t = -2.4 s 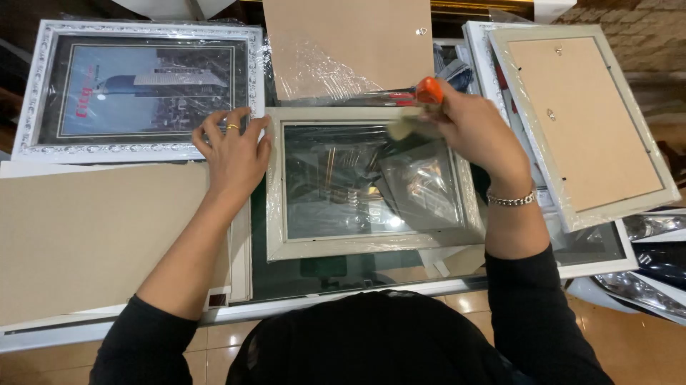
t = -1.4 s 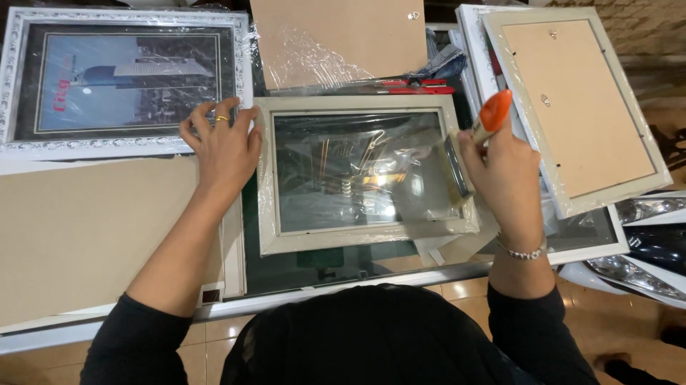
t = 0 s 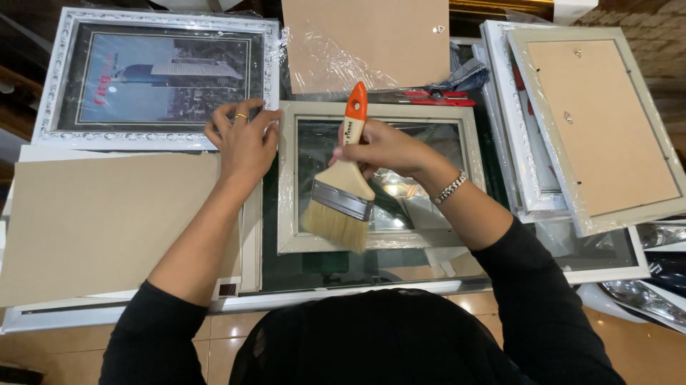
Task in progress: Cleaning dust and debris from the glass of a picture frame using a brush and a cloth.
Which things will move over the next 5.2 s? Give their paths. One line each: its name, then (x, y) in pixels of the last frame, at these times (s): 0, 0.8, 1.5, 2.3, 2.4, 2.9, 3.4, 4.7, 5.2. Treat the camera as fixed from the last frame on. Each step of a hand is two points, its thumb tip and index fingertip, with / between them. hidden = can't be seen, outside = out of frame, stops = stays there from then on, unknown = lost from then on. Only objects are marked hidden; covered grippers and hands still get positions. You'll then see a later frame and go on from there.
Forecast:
wide paintbrush with orange-tipped handle: (345, 176) (320, 93) (496, 112) (355, 131) (403, 134) (436, 154) (308, 180) (328, 195) (510, 170)
left hand: (272, 128)/(277, 119) (268, 129)/(271, 122) (269, 124)/(274, 112) (220, 96)/(225, 87) (223, 95)/(230, 88) (230, 94)/(236, 90) (229, 96)/(235, 91) (235, 94)/(242, 93) (235, 99)/(244, 92)
right hand: (335, 153)/(338, 148) (321, 70)/(329, 69) (486, 96)/(521, 78) (346, 118)/(362, 107) (398, 126)/(410, 117) (422, 154)/(441, 146) (306, 167)/(318, 152) (334, 184)/(341, 172) (519, 160)/(520, 156)

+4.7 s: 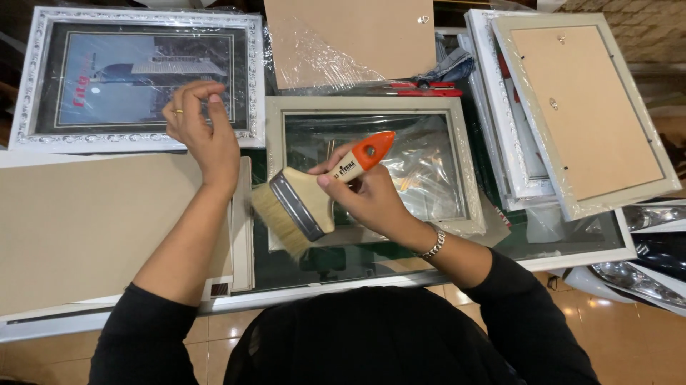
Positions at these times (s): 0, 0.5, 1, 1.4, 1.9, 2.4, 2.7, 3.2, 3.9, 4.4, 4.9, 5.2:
wide paintbrush with orange-tipped handle: (316, 192) (501, 158) (472, 102) (391, 163) (364, 164) (327, 143) (330, 86) (343, 82) (365, 36) (358, 49) stops
frayed blue denim cloth: (450, 66) (450, 66) (450, 66) (450, 66) (450, 66) (450, 66) (450, 66) (450, 66) (450, 66) (459, 52) (466, 32) (538, 13)
left hand: (215, 94)/(222, 92) (216, 99)/(224, 91) (218, 103)/(225, 93) (220, 105)/(227, 94) (223, 98)/(229, 98) (223, 99)/(229, 98) (222, 103)/(229, 95) (225, 105)/(231, 95) (231, 107)/(238, 101) stops
right hand: (320, 182)/(327, 169) (507, 149)/(508, 145) (482, 83)/(482, 69) (393, 144)/(387, 149) (362, 145)/(357, 134) (325, 130)/(324, 118) (331, 66)/(336, 56) (351, 61)/(353, 49) (342, 36)/(338, 21) (443, 38)/(442, 33) (486, 20)/(500, 14) outside

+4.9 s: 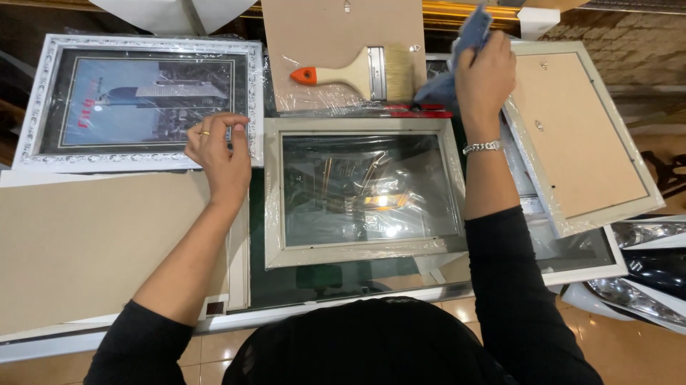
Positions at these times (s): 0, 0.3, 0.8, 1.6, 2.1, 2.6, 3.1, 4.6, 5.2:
frayed blue denim cloth: (454, 62) (517, 49) (466, 71) (356, 185) (358, 199) (367, 184) (351, 169) (300, 177) (296, 159)
left hand: (238, 128)/(248, 123) (237, 129)/(246, 122) (237, 128)/(247, 122) (242, 127)/(248, 125) (243, 127)/(249, 125) (246, 128)/(252, 127) (248, 128)/(254, 127) (272, 147)/(271, 135) (272, 147)/(272, 136)
right hand: (473, 49)/(485, 45) (561, 33)/(613, 3) (488, 78)/(507, 46) (386, 240)/(369, 207) (364, 204)/(351, 187) (375, 183)/(368, 177) (360, 192)/(348, 172) (310, 189)/(291, 183) (304, 174)/(288, 163)

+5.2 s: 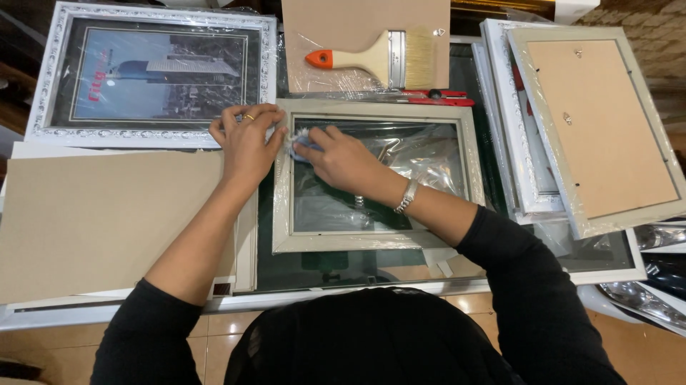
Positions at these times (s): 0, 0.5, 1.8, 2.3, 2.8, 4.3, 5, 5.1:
frayed blue denim cloth: (307, 144) (313, 206) (373, 124) (399, 189) (415, 141) (434, 138) (447, 177) (444, 155)
right hand: (314, 160)/(299, 147) (324, 214)/(306, 211) (386, 133)/(367, 124) (416, 199)/(390, 191) (427, 154)/(408, 141) (444, 152)/(432, 143) (452, 176)/(450, 164) (450, 153)/(449, 143)

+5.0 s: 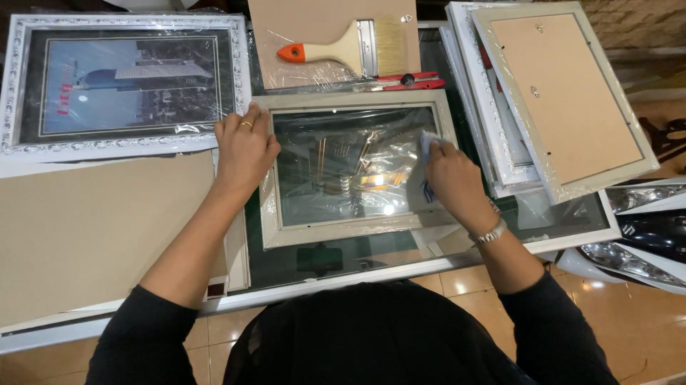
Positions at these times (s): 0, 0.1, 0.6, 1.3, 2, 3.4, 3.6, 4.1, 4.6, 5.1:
frayed blue denim cloth: (431, 160) (427, 139) (435, 166) (324, 201) (442, 200) (360, 143) (293, 138) (393, 132) (421, 126) (315, 134)
left hand: (272, 137)/(266, 112) (273, 138)/(268, 111) (271, 135)/(264, 110) (272, 134)/(265, 110) (273, 134)/(266, 111) (272, 132)/(266, 111) (267, 127)/(269, 112) stops
right hand: (436, 159)/(433, 147) (432, 136)/(430, 127) (431, 169)/(439, 153) (338, 210)/(332, 207) (450, 202)/(440, 204) (359, 146)/(355, 134) (289, 147)/(284, 134) (399, 142)/(389, 122) (420, 122)/(421, 105) (312, 135)/(310, 115)

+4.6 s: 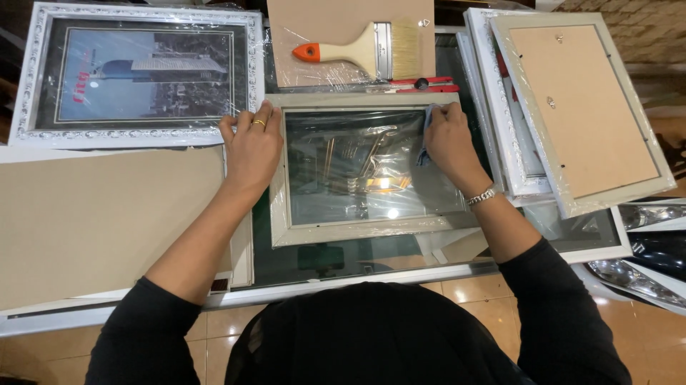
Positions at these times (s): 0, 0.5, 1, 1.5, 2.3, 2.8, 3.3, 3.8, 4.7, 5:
frayed blue denim cloth: (431, 130) (324, 133) (333, 130) (429, 129) (363, 154) (410, 153) (298, 174) (449, 169) (352, 184) (447, 182)
right hand: (431, 127)/(433, 110) (321, 135)/(320, 114) (336, 136)/(328, 119) (428, 134)/(428, 117) (367, 165)/(361, 153) (407, 164)/(404, 148) (304, 185)/(294, 172) (456, 173)/(440, 160) (365, 191)/(352, 187) (452, 189)/(443, 181)

